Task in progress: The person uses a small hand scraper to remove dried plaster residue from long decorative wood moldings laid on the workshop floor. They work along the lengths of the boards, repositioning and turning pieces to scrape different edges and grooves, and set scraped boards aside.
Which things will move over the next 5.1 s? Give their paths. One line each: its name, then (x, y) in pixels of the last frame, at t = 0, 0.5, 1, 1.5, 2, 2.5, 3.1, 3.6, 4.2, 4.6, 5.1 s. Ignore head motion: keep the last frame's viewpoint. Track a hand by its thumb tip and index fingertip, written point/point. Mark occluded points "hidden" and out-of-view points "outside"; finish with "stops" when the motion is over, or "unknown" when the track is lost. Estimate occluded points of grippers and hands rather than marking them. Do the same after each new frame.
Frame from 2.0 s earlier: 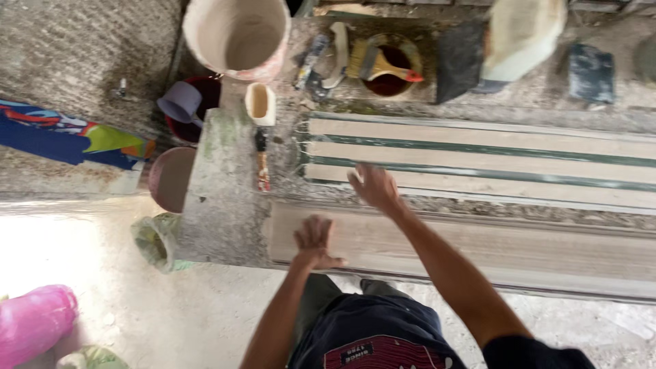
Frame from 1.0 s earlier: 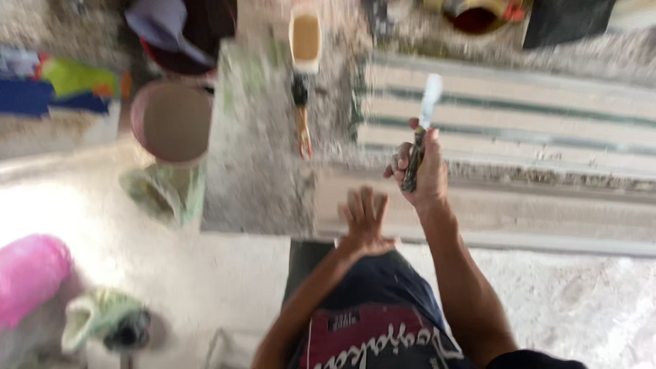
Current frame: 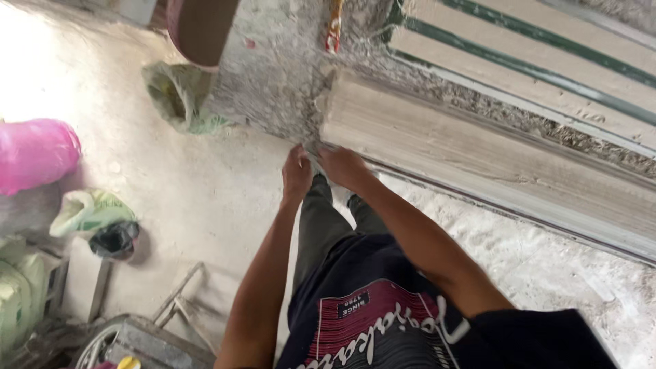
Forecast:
small scraper knife with dark handle: (322, 150) (347, 155) (349, 155) (360, 156) (360, 159) (391, 174) (401, 177) (395, 172) (401, 188) (311, 153) (364, 219)
left hand: (305, 150)/(302, 137) (310, 156)/(310, 135) (309, 158)/(311, 132) (317, 164)/(319, 136) (315, 163)/(313, 135) (308, 164)/(299, 129) (310, 159)/(299, 129) (302, 163)/(299, 135) (297, 165)/(301, 139) (291, 170)/(299, 146) (328, 163)/(354, 132)
right hand: (323, 162)/(328, 156) (358, 169)/(359, 156) (363, 176)/(365, 159) (340, 150)/(341, 135) (360, 167)/(364, 152) (387, 181)/(391, 166) (389, 178)/(394, 171) (391, 182)/(398, 168) (390, 198)/(380, 174) (315, 167)/(305, 149) (380, 202)/(382, 193)

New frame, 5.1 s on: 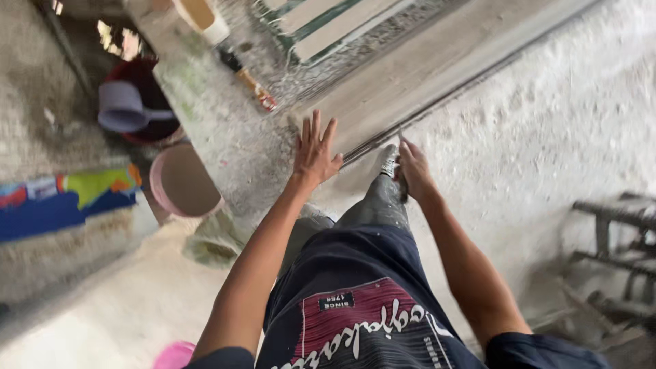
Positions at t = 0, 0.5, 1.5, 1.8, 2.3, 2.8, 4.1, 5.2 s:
small scraper knife with dark handle: (404, 164) (399, 159) (400, 158) (400, 160) (436, 141) (509, 100) (520, 86) (595, 34)
left hand: (339, 157)/(331, 119) (333, 181)/(339, 129) (343, 168)/(344, 124) (401, 119)/(411, 71) (447, 88)/(456, 53) (437, 92)/(447, 56) (483, 68)/(491, 36) (481, 67)/(487, 37)
right hand: (401, 141)/(397, 135) (407, 135)/(400, 141) (421, 129)/(405, 137) (416, 134)/(407, 136) (456, 114)/(444, 114) (527, 75)/(512, 77) (545, 60)/(527, 65) (631, 2)/(607, 12)

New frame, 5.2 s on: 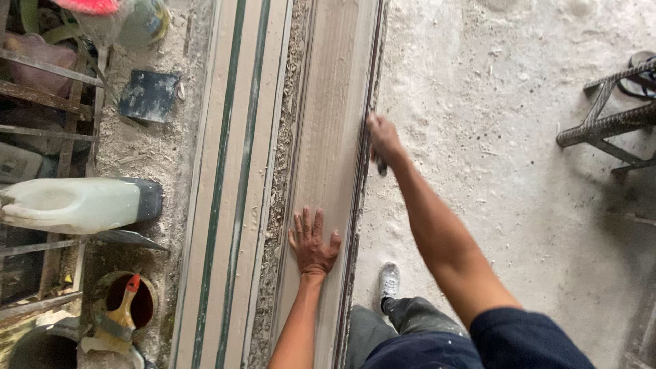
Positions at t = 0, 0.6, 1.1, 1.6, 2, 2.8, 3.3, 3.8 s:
small scraper knife with dark handle: (376, 141) (376, 168) (377, 132) (378, 117) (378, 103) (388, 76) (387, 77) outside
left hand: (336, 232)/(319, 209) (335, 236)/(317, 213) (332, 240)/(314, 214) (347, 123)/(329, 95) (349, 122)/(334, 96) (348, 136)/(335, 111) (330, 126)/(308, 111) (309, 11)/(288, 2)
right hand: (370, 113)/(366, 122) (369, 148)/(367, 144) (369, 99)/(371, 91) (367, 93)/(369, 90) (372, 75)/(372, 76) (379, 48)/(379, 56) (379, 50)/(377, 50) outside

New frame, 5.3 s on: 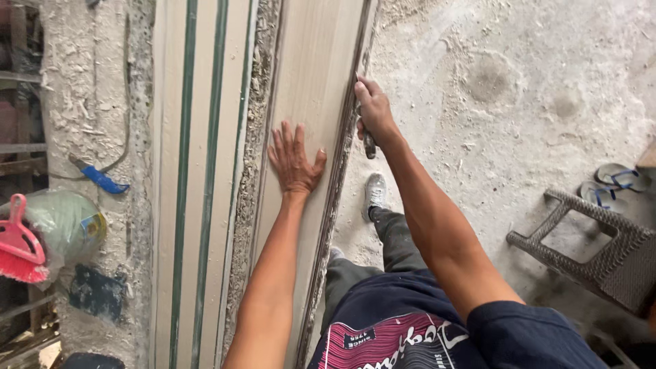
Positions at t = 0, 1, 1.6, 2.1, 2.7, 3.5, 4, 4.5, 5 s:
small scraper knife with dark handle: (365, 116) (387, 27) (384, 18) outside outside outside outside outside outside
left hand: (326, 142)/(298, 113) (336, 82)/(311, 51) (332, 96)/(310, 69) (331, 105)/(309, 76) outside outside outside outside outside
right hand: (356, 86)/(354, 81) outside outside outside outside outside outside outside outside

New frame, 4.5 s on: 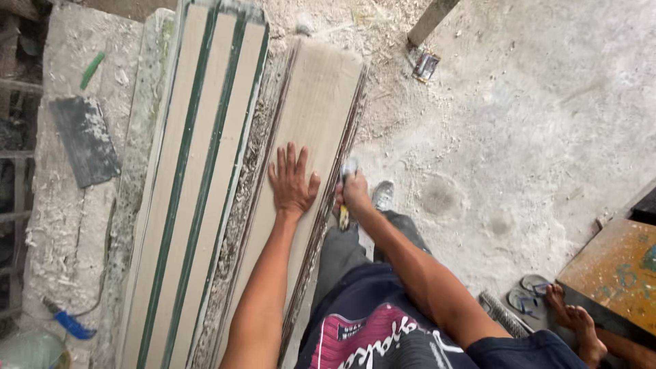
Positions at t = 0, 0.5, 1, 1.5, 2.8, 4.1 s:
small scraper knife with dark handle: (346, 193) (340, 210) (380, 155) (391, 92) (372, 83) (352, 78)
left hand: (320, 168)/(306, 139) (316, 168)/(305, 141) (317, 170)/(305, 143) (317, 169)/(306, 141) (365, 90)/(303, 81) (352, 74)/(304, 72)
right hand: (349, 161)/(344, 163) (333, 189)/(342, 174) (377, 124)/(372, 131) (399, 64)/(390, 65) (365, 84)/(362, 88) (353, 72)/(350, 76)

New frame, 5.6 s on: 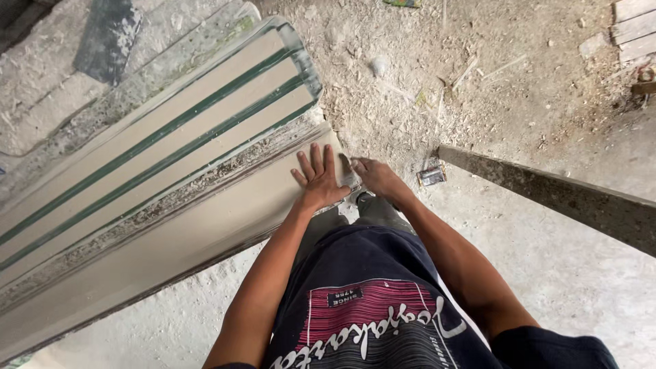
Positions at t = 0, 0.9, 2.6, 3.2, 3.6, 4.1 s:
small scraper knife with dark handle: (355, 167) (329, 126) (389, 112) (390, 96) (358, 102) (347, 98)
left hand: (350, 190)/(326, 145) (345, 188)/(323, 143) (291, 205)/(260, 174) (291, 200)/(257, 171) (241, 199)/(197, 208) (239, 199)/(196, 207)
right hand: (344, 150)/(344, 152) (330, 125)/(333, 128) (373, 120)/(380, 114) (392, 108)/(400, 103) (355, 109)/(331, 110) (337, 112)/(316, 118)

